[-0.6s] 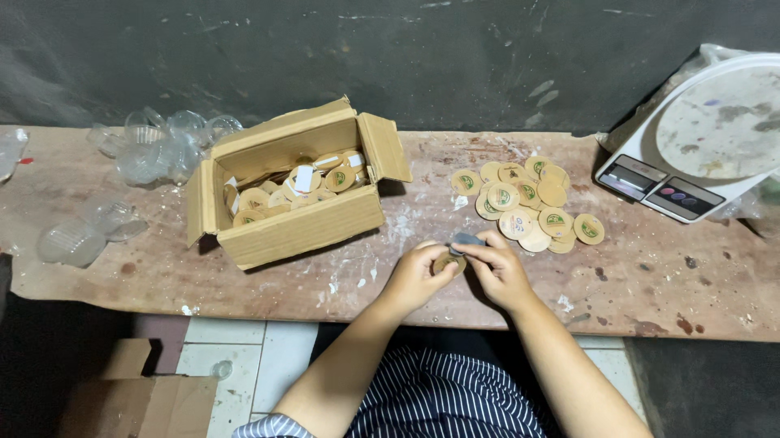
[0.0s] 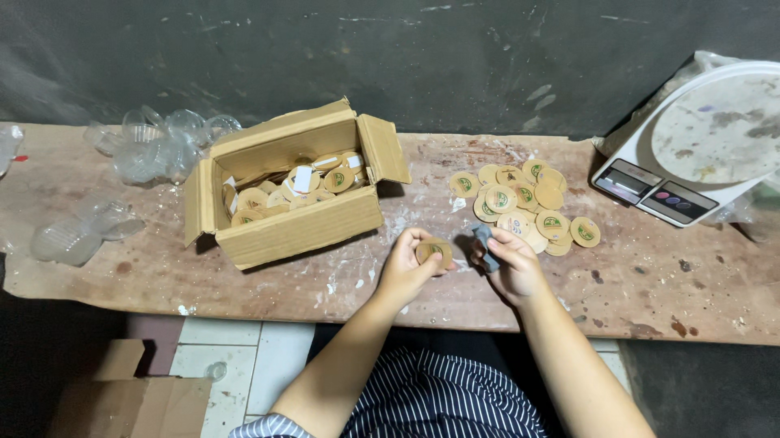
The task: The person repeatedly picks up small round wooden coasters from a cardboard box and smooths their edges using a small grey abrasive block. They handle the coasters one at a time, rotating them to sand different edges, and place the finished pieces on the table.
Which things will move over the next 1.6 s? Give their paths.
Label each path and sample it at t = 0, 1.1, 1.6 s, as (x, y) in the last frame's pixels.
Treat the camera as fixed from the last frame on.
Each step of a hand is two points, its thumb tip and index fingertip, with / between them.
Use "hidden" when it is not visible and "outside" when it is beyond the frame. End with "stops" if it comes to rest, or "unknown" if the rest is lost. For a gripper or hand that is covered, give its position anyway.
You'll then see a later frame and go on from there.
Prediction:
round wooden coaster: (433, 253) (445, 235) (460, 256)
small grey abrasive block: (485, 246) (469, 241) (476, 232)
left hand: (442, 255)/(432, 238) (445, 240)/(446, 223) (463, 259)/(462, 235)
right hand: (488, 243)/(478, 234) (470, 255)/(460, 241) (479, 244)/(468, 236)

